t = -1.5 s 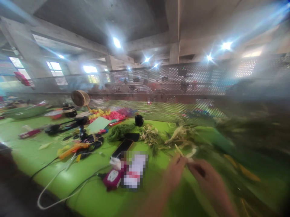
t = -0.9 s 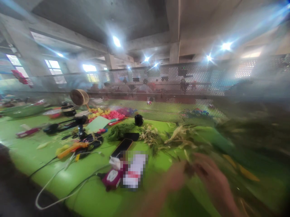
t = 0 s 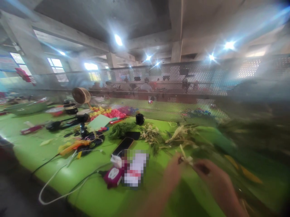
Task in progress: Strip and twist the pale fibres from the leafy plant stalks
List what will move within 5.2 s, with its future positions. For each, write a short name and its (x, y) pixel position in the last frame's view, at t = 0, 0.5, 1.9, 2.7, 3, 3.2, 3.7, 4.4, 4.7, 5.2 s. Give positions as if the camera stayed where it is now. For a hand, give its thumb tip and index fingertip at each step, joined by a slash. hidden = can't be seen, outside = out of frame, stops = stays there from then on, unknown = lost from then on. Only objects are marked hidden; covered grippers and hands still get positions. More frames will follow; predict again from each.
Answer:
pale yellow-green plant fibre piece: (187, 159) (190, 163) (188, 165) (188, 163) (190, 162) (191, 162) stops
left hand: (188, 162)/(187, 163) (194, 177)/(195, 176) (191, 176)/(190, 175) (189, 171)/(192, 170) (190, 167)/(190, 166) (192, 166)/(190, 165) (193, 168)/(190, 166) stops

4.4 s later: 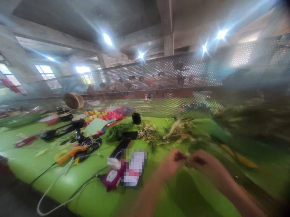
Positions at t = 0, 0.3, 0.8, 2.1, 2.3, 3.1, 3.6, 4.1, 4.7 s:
right hand: (190, 162)/(192, 165) (191, 160)/(192, 163) (191, 160)/(192, 164) (193, 158)/(194, 164) (193, 159)/(194, 164) (191, 158)/(192, 160) (191, 159)/(191, 162) (190, 159)/(191, 160) (190, 158)/(188, 154)

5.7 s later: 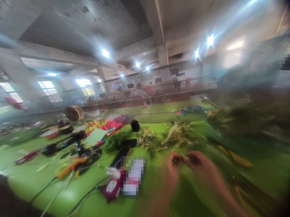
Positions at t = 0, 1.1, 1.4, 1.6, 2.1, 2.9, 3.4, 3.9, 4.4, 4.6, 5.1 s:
pale yellow-green plant fibre piece: (184, 159) (183, 156) (182, 158) (182, 156) (186, 159) (190, 162) (184, 158) (182, 156) (181, 157) (181, 156) (186, 159)
left hand: (183, 161)/(182, 159) (179, 161)/(180, 159) (182, 161)/(184, 162) (181, 158)/(183, 160) (186, 160)/(190, 163) (194, 173)/(197, 172) (190, 164)/(189, 166) (185, 160)/(185, 159) (184, 159)/(183, 159) (183, 159)/(182, 159) (190, 164)/(194, 165)
right hand: (187, 160)/(186, 157) (188, 159)/(188, 156) (186, 162)/(185, 157) (188, 158)/(187, 154) (193, 155)/(195, 160) (193, 155)/(193, 158) (190, 157)/(192, 162) (190, 154)/(189, 158) (191, 158)/(193, 162) (190, 157)/(192, 163) (192, 156)/(193, 161)

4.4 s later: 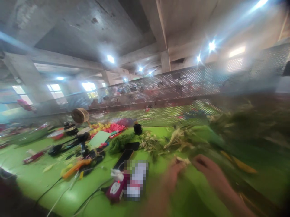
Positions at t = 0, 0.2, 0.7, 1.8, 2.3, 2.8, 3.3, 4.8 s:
pale yellow-green plant fibre piece: (184, 160) (184, 160) (188, 163) (190, 165) (187, 163) (185, 160) (185, 162) (186, 163)
left hand: (187, 163)/(186, 163) (186, 163)/(185, 163) (192, 168)/(196, 169) (197, 174)/(198, 176) (190, 165)/(191, 172) (185, 162)/(186, 166) (184, 161)/(185, 164) (189, 166)/(189, 169)

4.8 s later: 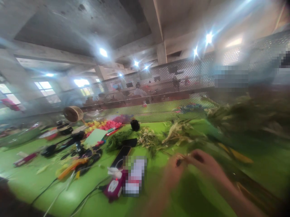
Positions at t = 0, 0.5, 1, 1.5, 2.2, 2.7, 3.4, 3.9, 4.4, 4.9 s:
pale yellow-green plant fibre piece: (185, 157) (183, 157) (181, 153) (182, 154) (184, 158) (186, 159) (185, 157) (181, 153) (181, 154) (184, 155)
left hand: (188, 160)/(187, 163) (185, 159)/(186, 164) (180, 155)/(182, 155) (182, 155)/(183, 156) (189, 163)/(191, 168) (197, 172)/(197, 175) (187, 158)/(187, 162) (183, 155)/(183, 157) (183, 155)/(183, 156) (186, 156)/(188, 158)
right hand: (187, 156)/(190, 160) (188, 156)/(189, 161) (188, 161)/(187, 157) (188, 158)/(187, 157) (189, 158)/(186, 156) (190, 157)/(190, 159) (191, 156)/(191, 158) (189, 159)/(187, 155) (187, 162)/(184, 158) (190, 157)/(188, 157)

